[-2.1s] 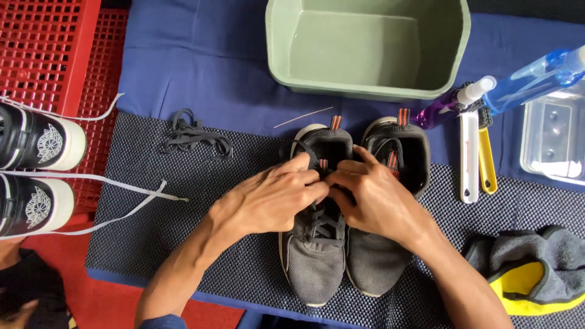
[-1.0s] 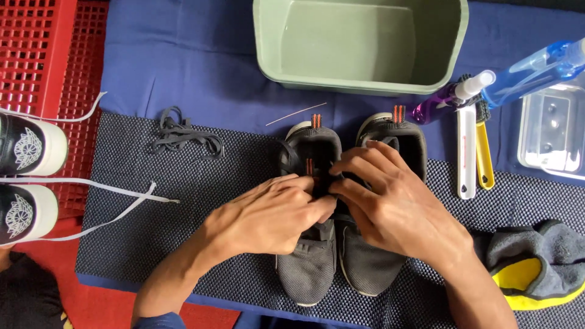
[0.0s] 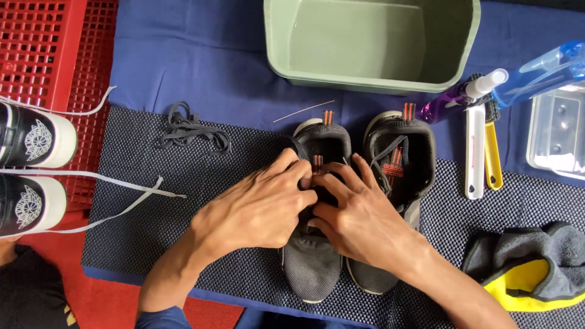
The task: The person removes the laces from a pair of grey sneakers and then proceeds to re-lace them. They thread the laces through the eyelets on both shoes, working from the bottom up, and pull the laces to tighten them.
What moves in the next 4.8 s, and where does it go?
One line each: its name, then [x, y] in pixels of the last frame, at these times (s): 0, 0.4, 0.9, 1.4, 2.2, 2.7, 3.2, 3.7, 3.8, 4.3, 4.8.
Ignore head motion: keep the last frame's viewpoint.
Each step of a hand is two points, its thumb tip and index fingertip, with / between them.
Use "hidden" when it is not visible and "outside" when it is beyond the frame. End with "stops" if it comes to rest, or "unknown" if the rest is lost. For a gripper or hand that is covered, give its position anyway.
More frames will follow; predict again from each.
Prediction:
dark grey shoelace: [311, 224] [300, 216] [307, 218] [313, 224] [305, 222] [316, 221] [324, 217] [311, 220] [311, 221] [322, 213] [315, 222]
left hand: [291, 211]/[302, 204] [281, 231]/[272, 221] [294, 210]/[304, 187] [277, 198]/[290, 197] [285, 206]/[307, 195] [291, 187]/[293, 198] [290, 194]/[282, 205] [295, 191]/[288, 204] [296, 194]/[286, 205] [276, 181]/[282, 204] [282, 191]/[280, 206]
right hand: [312, 219]/[317, 210] [321, 211]/[322, 211] [315, 212]/[324, 209] [323, 219]/[335, 220] [322, 218]/[318, 213] [331, 222]/[336, 218] [357, 208]/[348, 212] [322, 204]/[315, 204] [316, 203]/[324, 207] [368, 182]/[375, 172] [320, 205]/[323, 202]

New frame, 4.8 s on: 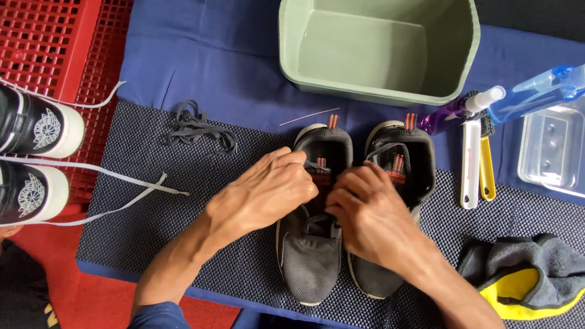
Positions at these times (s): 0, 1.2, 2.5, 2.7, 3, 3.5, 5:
dark grey shoelace: [321, 220] [335, 206] [315, 221] [316, 221] [317, 220] [317, 221] [324, 221]
left hand: [289, 190]/[286, 204] [283, 182]/[288, 206] [299, 208]/[304, 212] [297, 204]/[302, 214] [319, 222]/[307, 217] [304, 217]/[307, 214] [310, 214]/[317, 216]
right hand: [327, 204]/[330, 201] [381, 198]/[385, 200] [325, 215]/[332, 213] [325, 216]/[334, 216] [333, 209]/[339, 213] [327, 213]/[324, 210] [342, 196]/[342, 204]

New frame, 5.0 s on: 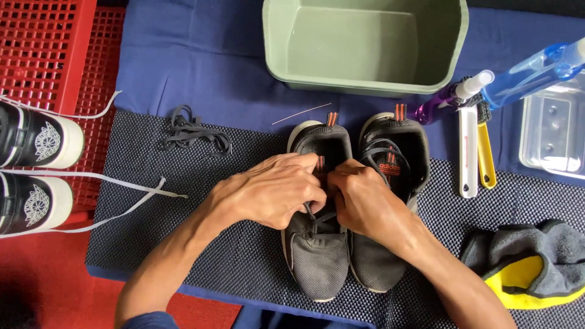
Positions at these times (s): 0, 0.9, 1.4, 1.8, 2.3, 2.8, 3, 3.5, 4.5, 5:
grey sneaker with red-striped tabs: [319, 211] [316, 211] [311, 206] [312, 206] [314, 206] [306, 205] stops
dark grey shoelace: [317, 218] [338, 211] [331, 213] [310, 201] [339, 206] [331, 189] [325, 189] [348, 216] [353, 227] [343, 224]
left hand: [302, 211]/[310, 213] [321, 214]/[317, 212] [306, 206]/[318, 207] [285, 173]/[283, 172] [305, 207]/[325, 205] [306, 202]/[307, 206] [309, 206]/[304, 209] [302, 202]/[302, 204] [313, 207]/[311, 208] [314, 205]/[314, 208]
right hand: [334, 191]/[335, 199] [362, 197]/[342, 190] [358, 203]/[336, 200] [364, 205]/[347, 202] [349, 207]/[361, 205] [346, 221]/[348, 221] [331, 207]/[338, 194] [364, 204]/[358, 191] [397, 292]/[386, 279] [342, 205]/[346, 203]

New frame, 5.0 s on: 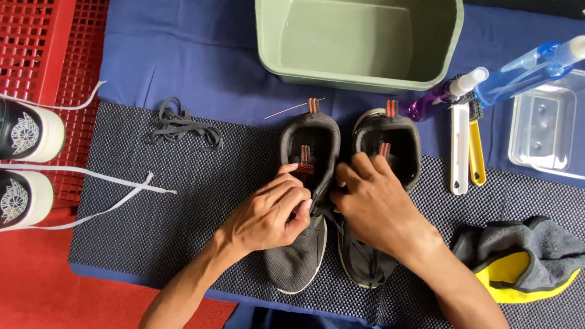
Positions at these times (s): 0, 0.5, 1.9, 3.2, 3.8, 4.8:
dark grey shoelace: [337, 221] [354, 233] [326, 214] [312, 196] [329, 221] [337, 222]
left hand: [310, 203]/[309, 205] [308, 200]/[306, 205] [316, 205]/[321, 203] [243, 167]/[266, 173] [304, 195]/[315, 202] [320, 230]/[328, 193]
right hand: [336, 202]/[341, 200] outside [334, 201]/[323, 191] [368, 200]/[332, 193] [357, 201]/[333, 200] [343, 211]/[330, 198]

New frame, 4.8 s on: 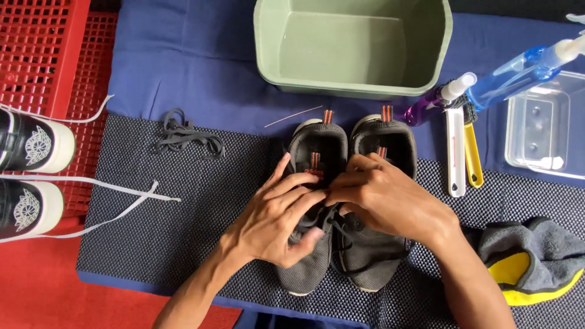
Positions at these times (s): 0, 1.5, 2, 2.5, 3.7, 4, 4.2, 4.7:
left hand: [319, 232]/[325, 196] [312, 197]/[320, 185] [304, 190]/[310, 194] [308, 195]/[324, 192] [311, 201]/[323, 201] [313, 198]/[322, 200] [320, 195]/[325, 190] [313, 192]/[319, 193]
right hand: [341, 214]/[328, 201] [340, 196]/[345, 207] [328, 206]/[330, 200] [333, 208]/[326, 210] [349, 201]/[331, 203] [342, 204]/[329, 207] [336, 214]/[325, 205] [343, 207]/[332, 205]

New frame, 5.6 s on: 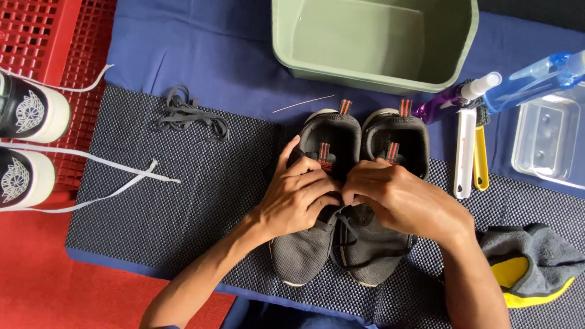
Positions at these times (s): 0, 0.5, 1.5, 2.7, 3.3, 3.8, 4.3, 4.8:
dark grey shoelace: [342, 218] [341, 219] [341, 217] [312, 207] [305, 207] [302, 206] [336, 211] [301, 206]
left hand: [337, 195]/[336, 193] [327, 191]/[338, 196] [324, 185]/[333, 189] [296, 210]/[326, 184] [285, 195]/[308, 194] [286, 192]/[303, 198] [281, 184]/[297, 194] [280, 188]/[292, 197]
right hand: [355, 197]/[345, 200] [368, 197]/[347, 204] [349, 203]/[338, 200] [319, 226]/[333, 205] [318, 207]/[324, 207] [310, 210]/[316, 192] [359, 196]/[363, 192] [312, 206]/[315, 204]

